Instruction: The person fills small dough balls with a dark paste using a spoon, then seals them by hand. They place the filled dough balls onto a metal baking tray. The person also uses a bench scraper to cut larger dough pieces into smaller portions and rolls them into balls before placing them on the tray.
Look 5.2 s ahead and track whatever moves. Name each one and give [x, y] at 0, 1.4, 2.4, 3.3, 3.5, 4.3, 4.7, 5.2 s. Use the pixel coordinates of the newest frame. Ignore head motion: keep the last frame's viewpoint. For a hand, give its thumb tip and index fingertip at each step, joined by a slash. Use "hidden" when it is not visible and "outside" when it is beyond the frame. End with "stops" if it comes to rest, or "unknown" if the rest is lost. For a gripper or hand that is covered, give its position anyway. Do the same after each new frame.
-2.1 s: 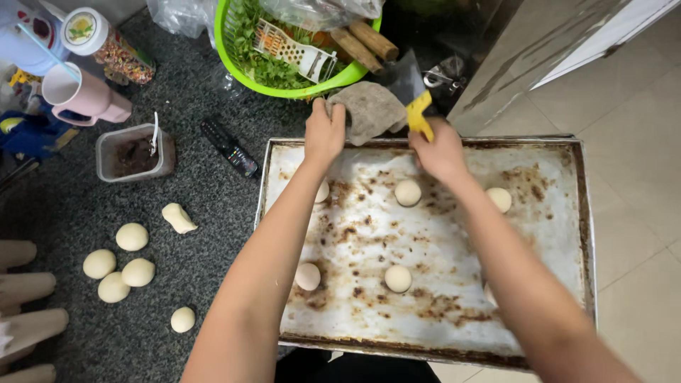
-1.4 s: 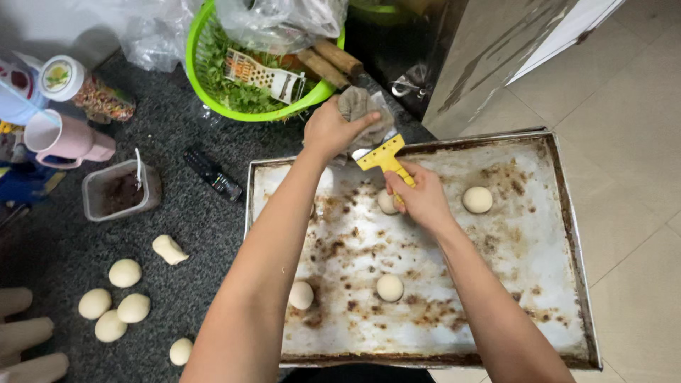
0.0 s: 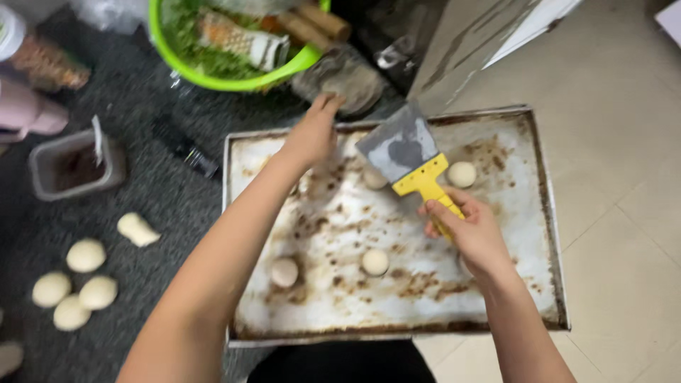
yellow-handled bench scraper: [417, 170] outside outside outside outside outside outside outside
left hand: [331, 129]/[342, 97] outside outside outside outside outside outside outside
right hand: [430, 203]/[424, 197] outside/[196, 371] outside outside outside outside outside outside

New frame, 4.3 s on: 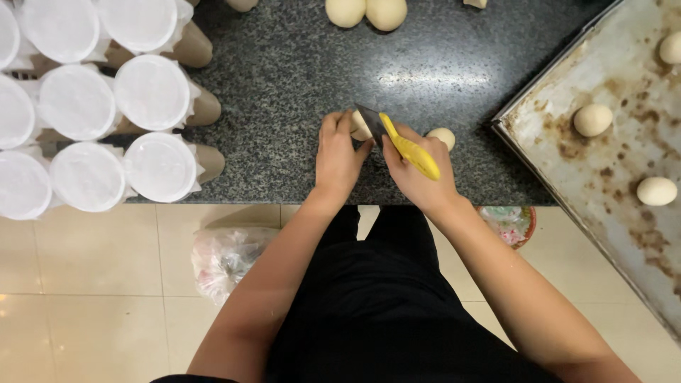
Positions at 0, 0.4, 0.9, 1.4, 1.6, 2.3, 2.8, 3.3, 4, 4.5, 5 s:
yellow-handled bench scraper: [395, 140] [379, 134] [372, 123] [472, 171] [478, 180] [542, 174] [436, 140] [403, 132] [440, 173] [450, 142] [411, 122]
medium dough ball: [361, 127] [360, 129] [363, 123] [371, 133] [326, 98] [311, 87] stops
pale dough piece: [441, 139] [441, 139] [441, 139] [441, 139] [441, 139] [444, 140] [393, 121] [388, 118] [393, 120] [396, 113] [392, 114]
half-round dough piece: hidden hidden hidden hidden hidden hidden hidden hidden [362, 131] [354, 128] [348, 126]
left hand: [369, 145]/[350, 111] [365, 148]/[350, 112] [366, 143]/[353, 111] [373, 153]/[373, 125] [336, 117]/[329, 86] [442, 157]/[445, 127] [394, 140]/[385, 106] [389, 138]/[380, 113] [370, 138]/[361, 104] [398, 130]/[392, 106] [381, 125]/[384, 122]
right hand: [386, 139]/[385, 129] [374, 138]/[374, 132] [373, 132]/[375, 129] [446, 172]/[455, 186] [450, 176]/[460, 182] [519, 164]/[530, 163] [424, 135]/[426, 114] [402, 132]/[400, 118] [426, 173]/[432, 164] [431, 139]/[438, 136] [406, 125]/[405, 111]

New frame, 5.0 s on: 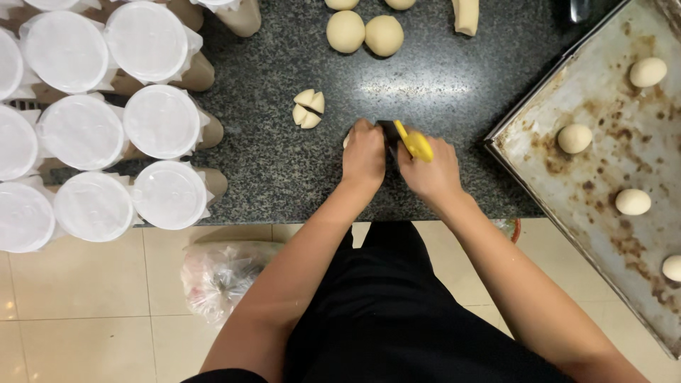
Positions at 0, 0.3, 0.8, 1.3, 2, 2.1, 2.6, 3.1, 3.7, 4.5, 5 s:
yellow-handled bench scraper: [405, 139] [411, 137] [449, 107] [467, 97] stops
small dough piece: hidden hidden [393, 127] [383, 139] [370, 139] [369, 139] [367, 140] stops
half-round dough piece: [346, 141] [346, 141] [352, 152] [307, 158] stops
left hand: [376, 142]/[379, 139] [376, 145]/[375, 138] [352, 158]/[353, 142] [389, 147]/[383, 123] [370, 147]/[367, 126] [371, 147]/[366, 126] [372, 147]/[366, 125] [369, 150]/[364, 129] stops
right hand: [402, 143]/[400, 130] [405, 142]/[412, 137] [469, 109]/[443, 77] [398, 146]/[390, 116] [392, 158]/[387, 121] [403, 178]/[387, 145] [421, 165]/[404, 129] [407, 138]/[400, 94] [399, 187]/[380, 152] [401, 165]/[385, 131] [416, 184]/[395, 154]

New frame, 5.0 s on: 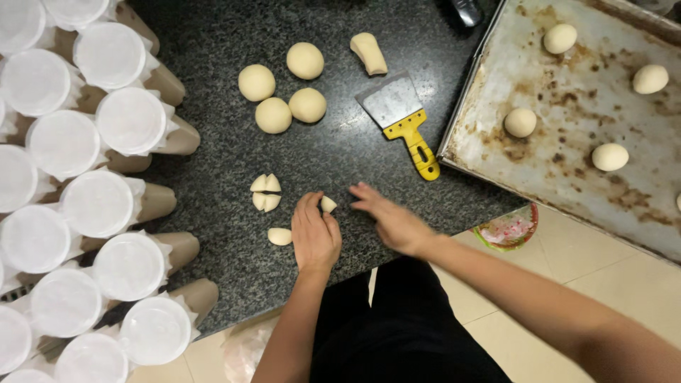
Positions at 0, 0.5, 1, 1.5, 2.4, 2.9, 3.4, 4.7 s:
pale dough piece: hidden hidden hidden [376, 210] [519, 144] [512, 140] [513, 137] [522, 137]
left hand: [326, 213]/[318, 193] [325, 213]/[317, 193] [330, 213]/[323, 193] [367, 221]/[361, 197] [520, 151]/[507, 134] [513, 144]/[497, 136] [510, 145]/[498, 135] [521, 148]/[501, 136]
right hand: [384, 223]/[353, 205] [384, 195]/[365, 172] [368, 187]/[358, 156] [401, 233]/[413, 187] [576, 166]/[579, 146] [542, 126]/[535, 106] [527, 138]/[513, 112] [537, 140]/[513, 115]

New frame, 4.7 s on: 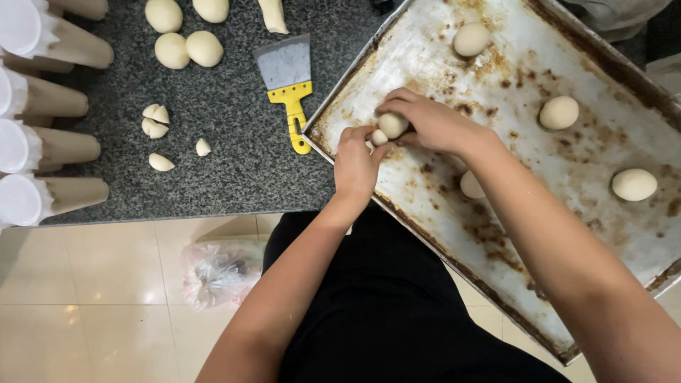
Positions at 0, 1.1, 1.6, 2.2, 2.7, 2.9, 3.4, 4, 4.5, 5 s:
left hand: [387, 149]/[372, 131] [156, 160]/[117, 136] [142, 158]/[106, 135] [147, 158]/[108, 135] [147, 156]/[110, 133] [148, 156]/[110, 133] [148, 158]/[111, 135] [148, 156]/[109, 134] [152, 157]/[116, 133] [189, 164]/[173, 137]
right hand: [402, 144]/[380, 111] [193, 171]/[152, 152] [210, 158]/[174, 126] [213, 114]/[178, 69] [212, 134]/[183, 89] [228, 125]/[200, 78] [219, 119]/[193, 79] [223, 158]/[190, 128] [222, 133]/[199, 97] [234, 192]/[258, 151]

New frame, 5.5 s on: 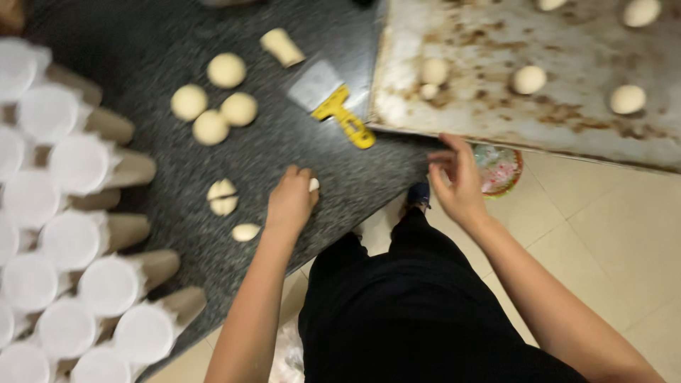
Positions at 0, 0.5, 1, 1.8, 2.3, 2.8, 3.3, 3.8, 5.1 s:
medium dough ball: [221, 197] [221, 197] [221, 197] [221, 197] [221, 197] [221, 197] [210, 213] [245, 196] [252, 197]
small dough piece: [313, 185] [536, 107] [535, 106] [534, 106] [536, 106] [528, 112] stops
left hand: [316, 190]/[315, 177] [548, 115]/[527, 101] [549, 109]/[526, 106] [545, 112]/[527, 111] [549, 114]/[525, 107] [524, 115]/[495, 110] [220, 209]/[181, 209] [250, 204]/[234, 195] [269, 204]/[246, 170]
right hand: [433, 166]/[443, 136] [588, 81]/[566, 48] [561, 94]/[536, 81] [559, 91]/[531, 82] [560, 92]/[530, 85] [566, 79]/[530, 52] [406, 166]/[383, 160] [292, 211]/[280, 206] [288, 160]/[259, 133]

